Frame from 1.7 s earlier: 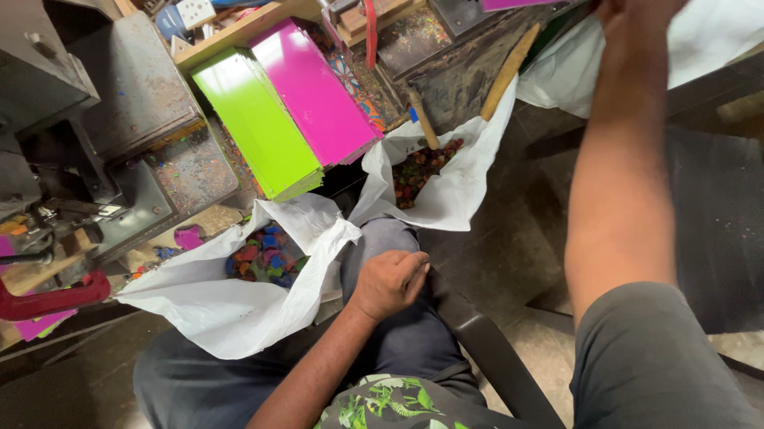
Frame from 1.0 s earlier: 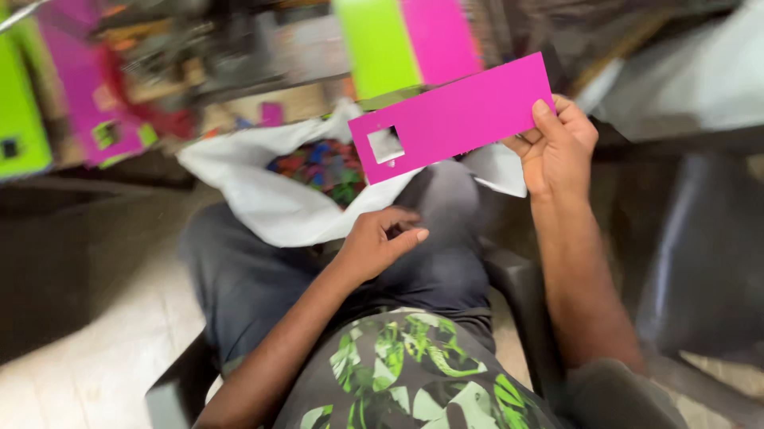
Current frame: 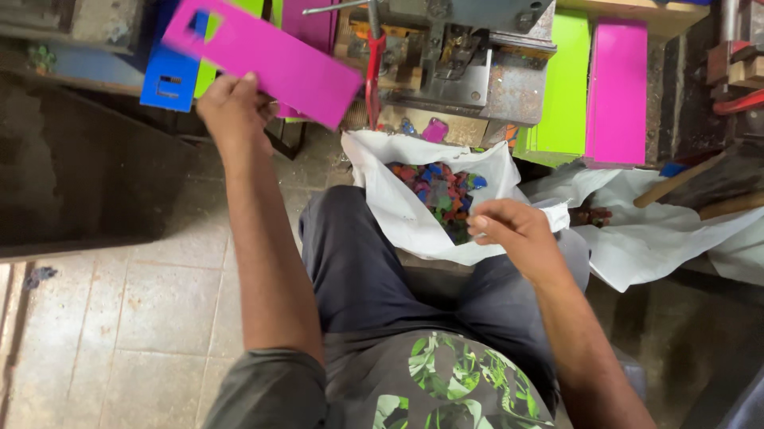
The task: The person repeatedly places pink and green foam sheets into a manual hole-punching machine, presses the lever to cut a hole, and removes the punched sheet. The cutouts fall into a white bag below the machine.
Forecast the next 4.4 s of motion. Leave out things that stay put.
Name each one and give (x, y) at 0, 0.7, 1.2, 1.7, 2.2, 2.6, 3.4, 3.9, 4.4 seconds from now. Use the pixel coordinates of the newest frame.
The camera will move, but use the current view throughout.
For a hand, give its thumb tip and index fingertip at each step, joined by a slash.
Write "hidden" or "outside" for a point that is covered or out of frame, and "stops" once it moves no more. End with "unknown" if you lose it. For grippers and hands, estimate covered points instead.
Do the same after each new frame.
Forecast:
pink foam sheet: (265, 57) (239, 13) (291, 50) stops
pink foam sheet: (617, 92) (617, 92) (610, 92) (636, 91) (544, 102) (547, 77) (526, 71) (516, 70) (517, 72)
left hand: (248, 74)/(258, 78) (233, 0)/(247, 5) (301, 33)/(286, 11) (253, 4)/(258, 14) (544, 141)/(555, 102) (534, 129)/(543, 88) (511, 137)/(521, 90) (506, 132)/(506, 91) (501, 135)/(506, 92)
right hand: (480, 222)/(474, 213) (531, 206)/(524, 198) (617, 116)/(663, 96) (647, 130)/(689, 107) (619, 150)/(636, 103) (627, 104)/(664, 76) (596, 100)/(622, 76) (584, 101)/(613, 78) (583, 104)/(613, 81)

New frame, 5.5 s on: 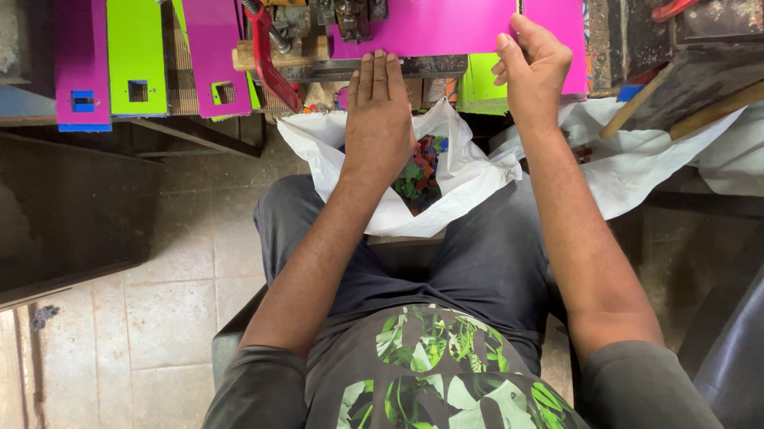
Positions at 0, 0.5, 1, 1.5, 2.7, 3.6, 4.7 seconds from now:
pink foam sheet: (424, 26) (425, 26) (425, 27) (486, 80) (225, 65) stops
pink foam sheet: (556, 24) (556, 24) (556, 24) (556, 24) (554, 30) (486, 46) (418, 38)
left hand: (395, 106)/(386, 56) (404, 102)/(386, 56) (407, 103)/(388, 54) (433, 171)/(396, 112) (207, 115)/(189, 101) (439, 44)/(450, 55) (384, 115)/(362, 62)
right hand: (499, 34)/(509, 12) (503, 33)/(508, 11) (508, 34)/(511, 13) (572, 51)/(572, 28) (527, 80)/(554, 70) (557, 84)/(571, 35) (484, 58)/(502, 27)

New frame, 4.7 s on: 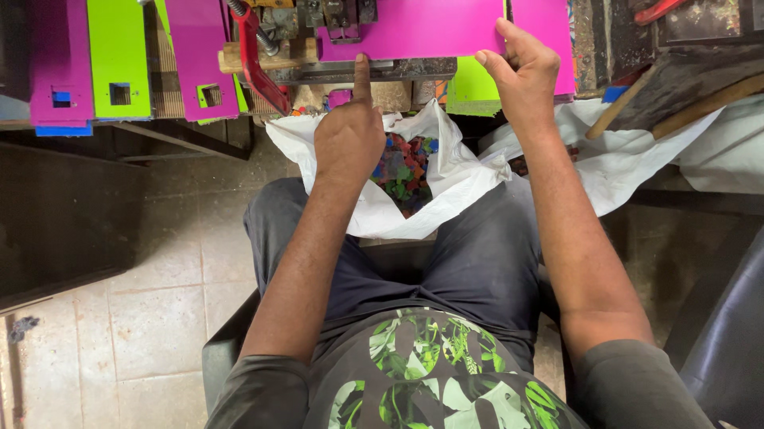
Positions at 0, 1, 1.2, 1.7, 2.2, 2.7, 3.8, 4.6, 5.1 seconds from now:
pink foam sheet: (412, 29) (413, 34) (412, 35) (417, 34) (420, 34) (473, 44) (41, 63) (165, 75) (165, 75)
pink foam sheet: (543, 24) (543, 24) (543, 24) (543, 24) (543, 24) (543, 24) (543, 24) (558, 59) (588, 66)
left hand: (375, 113)/(351, 56) (381, 115)/(354, 57) (381, 115)/(354, 57) (416, 154)/(400, 113) (418, 162)/(405, 123) (427, 164)/(416, 132) (117, 90)/(48, 70) (389, 205)/(374, 193) (459, 178)/(453, 140)
right hand: (479, 53)/(496, 21) (487, 51)/(502, 20) (489, 48)/(506, 13) (499, 38)/(509, 9) (503, 38)/(512, 9) (547, 38)/(553, 9) (505, 94)/(536, 61) (535, 94)/(562, 76) (605, 83)/(610, 55)

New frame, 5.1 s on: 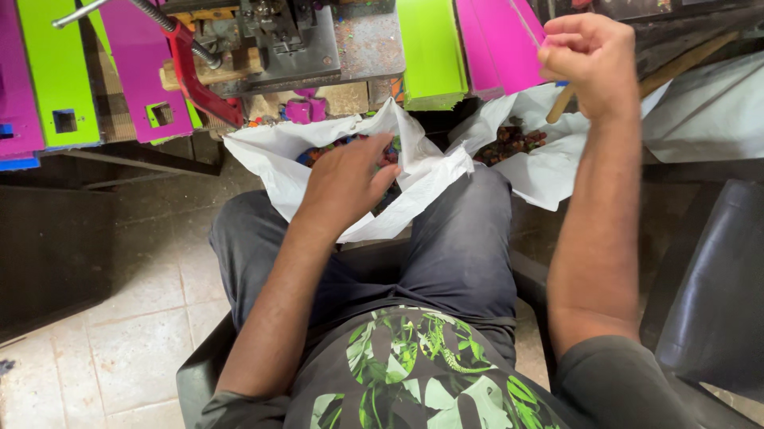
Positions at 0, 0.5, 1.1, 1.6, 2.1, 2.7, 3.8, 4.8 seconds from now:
pink foam sheet: (513, 42) (431, 50) (437, 32) (411, 20) (403, 22) (397, 20) (349, 27) (347, 29)
left hand: (399, 170)/(389, 131) (387, 79)/(397, 47) (402, 73)/(406, 48) (382, 91)/(369, 44) (366, 98)/(360, 44) (361, 100)/(353, 42) (331, 110)/(302, 51) (327, 115)/(300, 54)
right hand: (540, 60)/(543, 31) (504, 106)/(488, 59) (511, 33)/(516, 14) (484, 30)/(503, 2) (473, 43)/(494, 7) (467, 39)/(489, 5) (421, 46)/(437, 8) (421, 46)/(439, 9)

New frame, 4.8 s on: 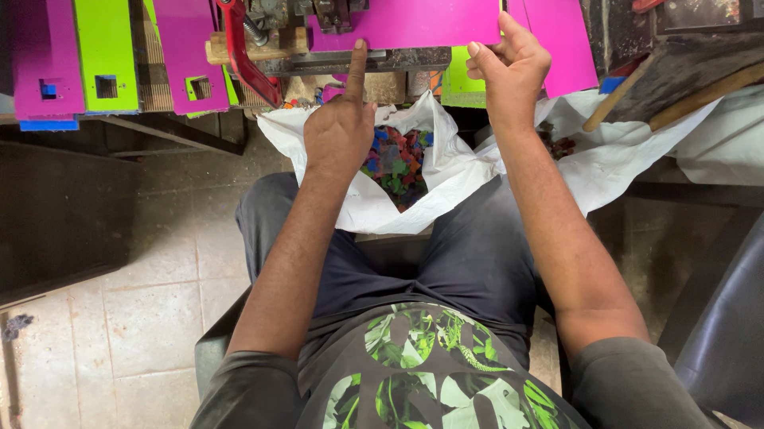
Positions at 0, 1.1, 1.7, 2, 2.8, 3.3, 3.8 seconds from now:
pink foam sheet: (403, 23) (403, 24) (405, 22) (466, 49) (115, 84) (80, 60) (80, 60)
pink foam sheet: (556, 42) (556, 42) (556, 42) (556, 42) (556, 42) (571, 15) (581, 24)
left hand: (369, 108)/(351, 44) (371, 106)/(352, 41) (372, 105)/(354, 40) (410, 132)/(393, 69) (141, 159)/(104, 156) (187, 118)/(182, 110) (445, 92)/(443, 83)
right hand: (472, 44)/(495, 8) (489, 33)/(497, 14) (489, 32)/(497, 12) (548, 29)/(552, 5) (537, 46)/(540, 27) (524, 64)/(571, 28) (556, 86)/(573, 29)

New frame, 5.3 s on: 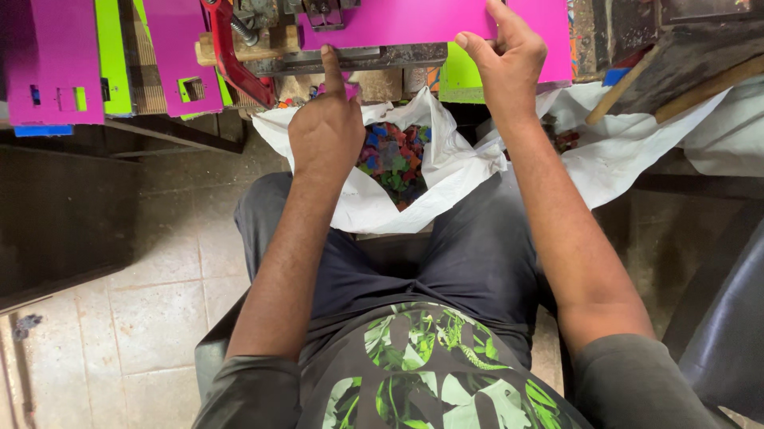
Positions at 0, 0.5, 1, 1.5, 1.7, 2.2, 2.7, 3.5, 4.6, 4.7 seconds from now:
pink foam sheet: (400, 21) (373, 45) (366, 41) (385, 36) (390, 38) (399, 34) (402, 30) (569, 26) (119, 72) (135, 37)
left hand: (353, 96)/(319, 48) (351, 99)/(321, 49) (350, 97)/(320, 47) (353, 100)/(320, 50) (354, 98)/(321, 45) (357, 105)/(317, 48) (363, 109)/(326, 50) (374, 142)/(361, 123) (174, 136)/(130, 124) (203, 73)/(120, 43)
right hand: (460, 39)/outside (468, 42)/(488, 1) (467, 39)/outside (468, 33)/(483, 1) (479, 26)/(487, 2) (490, 22)/(492, 1) (491, 24)/outside (645, 11)/outside (502, 57)/(544, 6) (499, 57)/(536, 13)

